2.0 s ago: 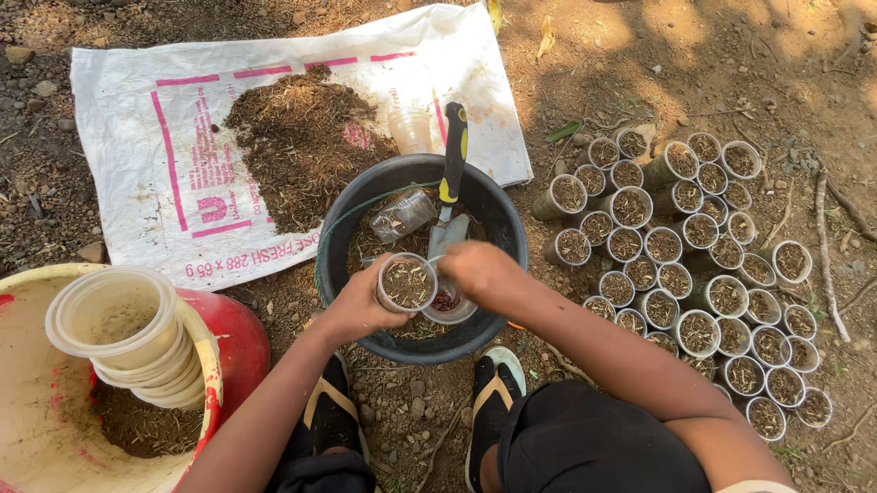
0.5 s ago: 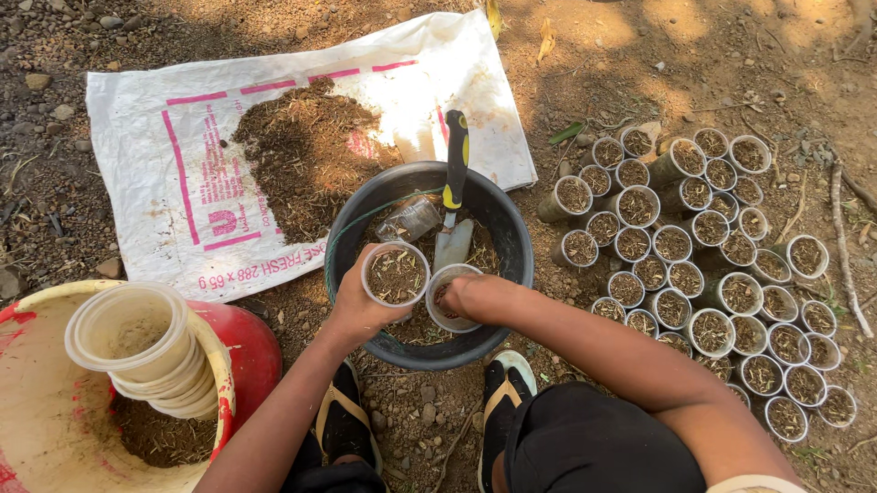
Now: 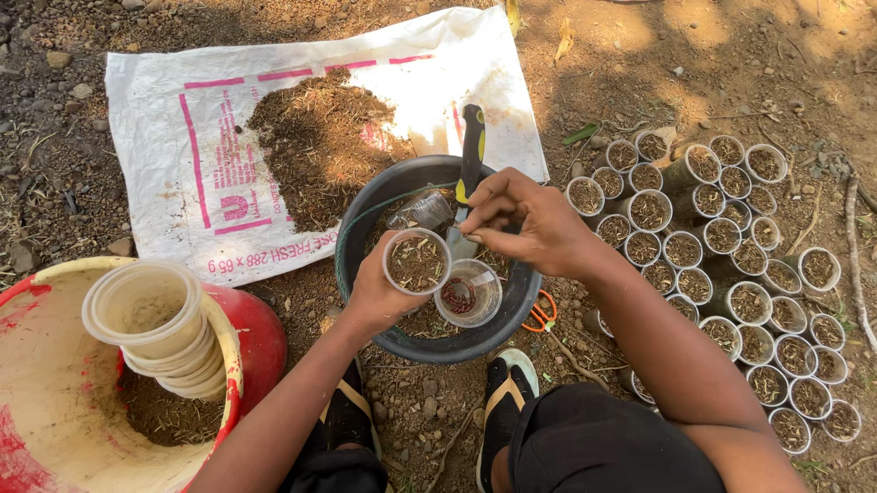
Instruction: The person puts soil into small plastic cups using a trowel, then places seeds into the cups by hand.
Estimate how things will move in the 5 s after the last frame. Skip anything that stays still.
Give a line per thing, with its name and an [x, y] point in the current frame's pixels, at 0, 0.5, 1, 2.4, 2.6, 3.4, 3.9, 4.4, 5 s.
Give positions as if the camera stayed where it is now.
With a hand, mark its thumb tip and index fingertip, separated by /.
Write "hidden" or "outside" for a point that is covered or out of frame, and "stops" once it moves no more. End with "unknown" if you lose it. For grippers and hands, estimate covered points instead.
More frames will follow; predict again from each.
clear plastic cup of soil: [417, 262] [427, 267] [427, 266] [425, 263] [426, 262] [422, 265] [427, 269] [432, 274] [422, 259]
right hand: [475, 237]/[471, 207] [439, 264]/[418, 233] [435, 265]/[418, 233] [459, 274]/[423, 264] [458, 274]/[424, 265] [470, 273]/[427, 253] [464, 273]/[421, 248] [462, 260]/[424, 252] [458, 269]/[427, 246]

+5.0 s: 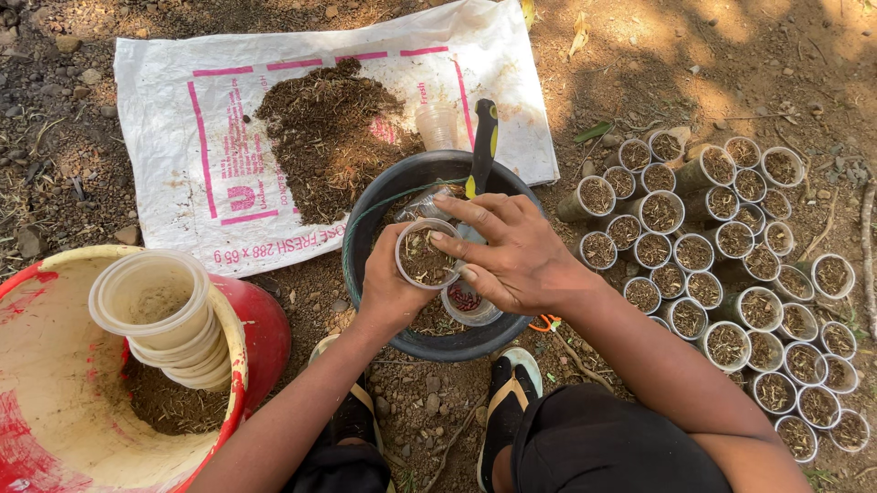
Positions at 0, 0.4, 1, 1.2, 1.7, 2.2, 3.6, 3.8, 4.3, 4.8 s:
clear plastic cup of soil: [430, 253] [431, 256] [431, 256] [428, 252] [451, 271] [452, 271] [437, 267] [438, 269] [441, 273] [435, 265]
left hand: [455, 275]/[426, 229] [453, 276]/[426, 230] [456, 277]/[425, 230] [452, 262]/[417, 226] [465, 284]/[439, 241] [469, 291]/[446, 244] [463, 298]/[447, 239] [463, 300]/[446, 240] [465, 307]/[451, 243] [466, 294]/[444, 236]
right hand: [468, 265]/[436, 241] [473, 282]/[438, 256] [480, 252]/[446, 235] [473, 270]/[452, 249] [470, 262]/[454, 250] [466, 268]/[448, 255] [464, 302]/[433, 249] [465, 303]/[433, 252] [460, 315]/[432, 253] [461, 304]/[448, 245]

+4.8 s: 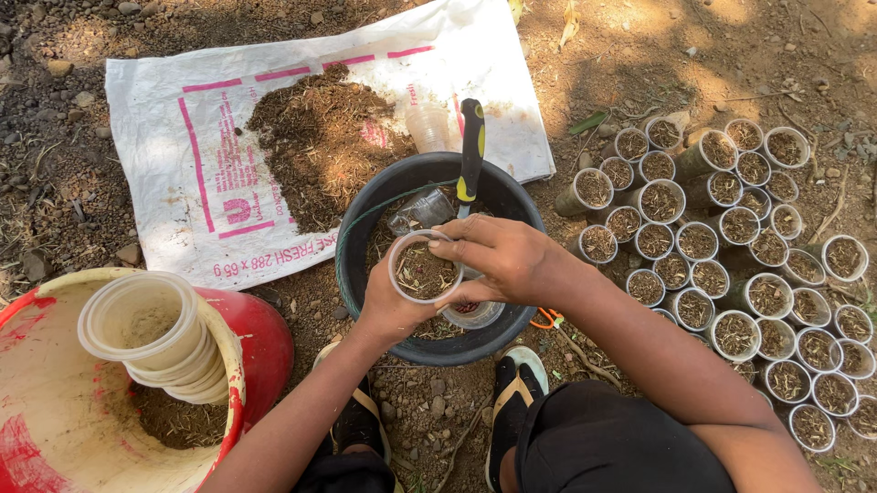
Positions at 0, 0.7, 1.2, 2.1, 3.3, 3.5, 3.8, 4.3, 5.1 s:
clear plastic cup of soil: [425, 267] [419, 259] [417, 260] [447, 262] [566, 188] [561, 198] [548, 205] [496, 216] [374, 218]
left hand: [459, 294]/[434, 237] [454, 291]/[427, 234] [454, 289]/[426, 234] [469, 302]/[450, 233] [498, 230]/[500, 210] [501, 234]/[502, 213] [497, 234]/[493, 221] [448, 235]/[444, 219] [300, 195]/[292, 177]
right hand: [451, 305]/[433, 246] [448, 297]/[427, 257] [451, 296]/[427, 248] [456, 307]/[440, 216] [553, 224]/[569, 146] [548, 233]/[560, 159] [541, 241]/[545, 170] [495, 251]/[492, 180] [392, 256]/[369, 178]

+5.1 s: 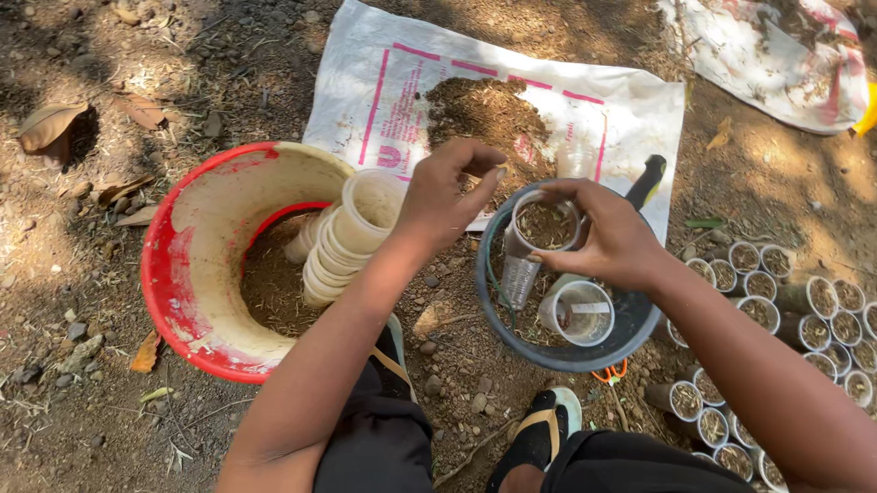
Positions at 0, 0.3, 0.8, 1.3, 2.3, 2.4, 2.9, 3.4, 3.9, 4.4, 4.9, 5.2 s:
clear plastic cup of soil: [544, 223] [514, 195] [504, 173] [468, 199] [381, 218] [365, 220] [320, 234] [329, 225] [335, 237] stops
red bucket holding stacked cups: [267, 260] [267, 260] [267, 260] [267, 260] [9, 405] [2, 437] [183, 335] stops
plastic cup with red seeds: [578, 312] [578, 312] [578, 312] [578, 312] [578, 312] [578, 312] [578, 312] [578, 312] [578, 312] [578, 312] [578, 312] [609, 315]
left hand: [500, 179]/[498, 162] [501, 163]/[497, 143] [400, 119]/[396, 107] [251, 117]/[223, 98] outside outside [282, 337]/[288, 341] [329, 274]/[326, 271] [333, 276]/[331, 274] [456, 240]/[448, 230] [525, 280]/[512, 246] [527, 293]/[516, 261]
right hand: [539, 262]/[547, 189] [506, 228]/[518, 163] [496, 204]/[510, 137] [467, 230]/[472, 167] [381, 245]/[385, 183] [365, 246]/[373, 187] [321, 255]/[330, 209] [332, 247]/[336, 201] [339, 247]/[342, 179] [593, 235]/[590, 209] [595, 287]/[595, 278] [604, 292]/[594, 282]

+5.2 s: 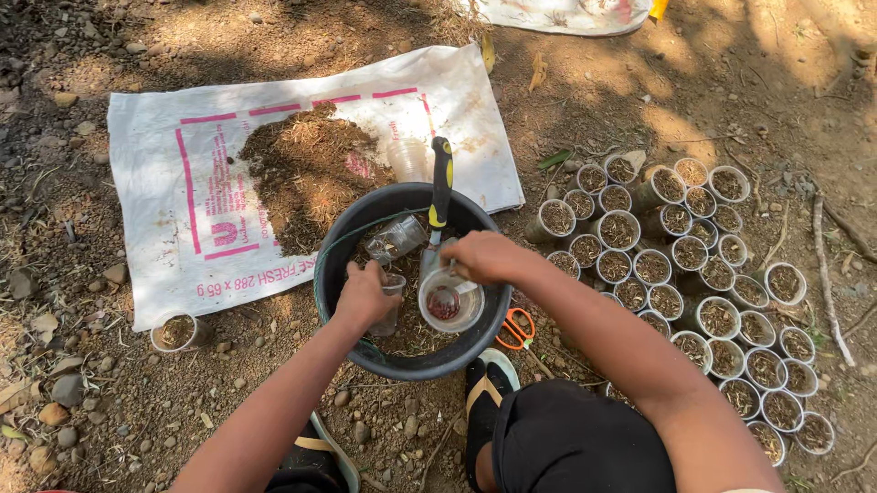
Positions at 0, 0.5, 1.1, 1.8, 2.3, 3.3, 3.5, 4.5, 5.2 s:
clear plastic cup: [386, 303] [360, 280] [327, 271] [378, 272] [351, 264] [364, 272] [361, 270] [334, 262] [344, 271]
plastic cup with red seeds: [451, 299] [477, 263] [467, 271] [487, 229] [457, 199] [510, 228] [512, 227] hidden [508, 227]
trowel with black and yellow handle: [437, 216] [437, 216] [437, 216] [437, 216] [437, 216] [437, 216] [437, 216] [499, 253] [512, 248]
left hand: [399, 300]/[378, 274] [375, 300]/[336, 235] [352, 282]/[299, 231] [388, 296]/[359, 235] [370, 284]/[333, 238] [379, 295]/[350, 241] [378, 295]/[347, 240] [355, 285]/[320, 240] [363, 294]/[329, 246]
right hand: [455, 273]/[446, 266] [487, 232]/[476, 229] [478, 240]/[476, 237] [501, 199]/[498, 193] [480, 176]/[474, 172] [528, 237]/[535, 223] [531, 236]/[537, 213] [470, 266]/[457, 247] [488, 256]/[481, 258]

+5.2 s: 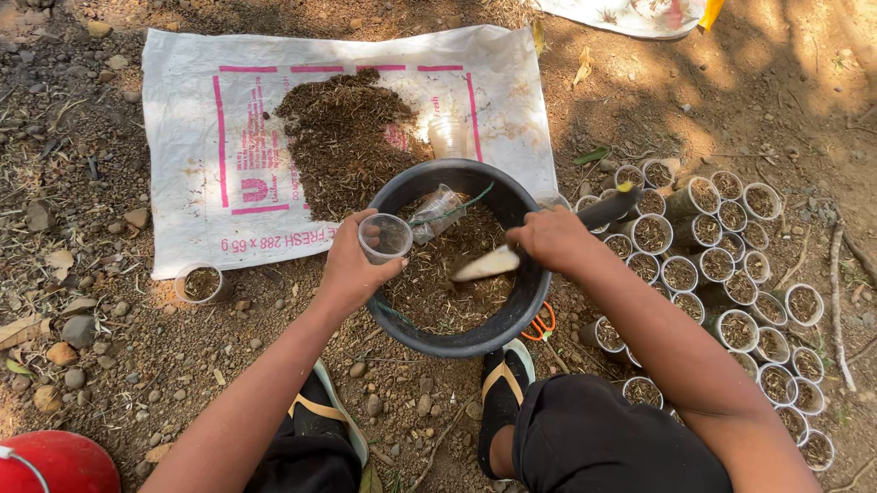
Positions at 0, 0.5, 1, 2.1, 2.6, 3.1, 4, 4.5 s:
clear plastic cup: [385, 240] [390, 245] [388, 241] [386, 236] [404, 237] [433, 254] [405, 240] [412, 244]
trowel with black and yellow handle: [548, 236] [554, 235] [539, 259] [509, 269] [557, 247] [634, 218] [533, 265] [528, 287]
left hand: [403, 264]/[370, 214] [407, 267]/[377, 215] [406, 266]/[377, 215] [405, 261]/[371, 212] [417, 262]/[392, 211] [441, 279]/[420, 230] [419, 268]/[391, 217] [422, 273]/[399, 219]
right hand: [524, 241]/[514, 243] [510, 228]/[513, 226] [497, 253]/[506, 246] [460, 267]/[481, 265] [522, 236]/[548, 248] [521, 217]/[552, 209] [485, 258]/[496, 247] [483, 285]/[505, 276]

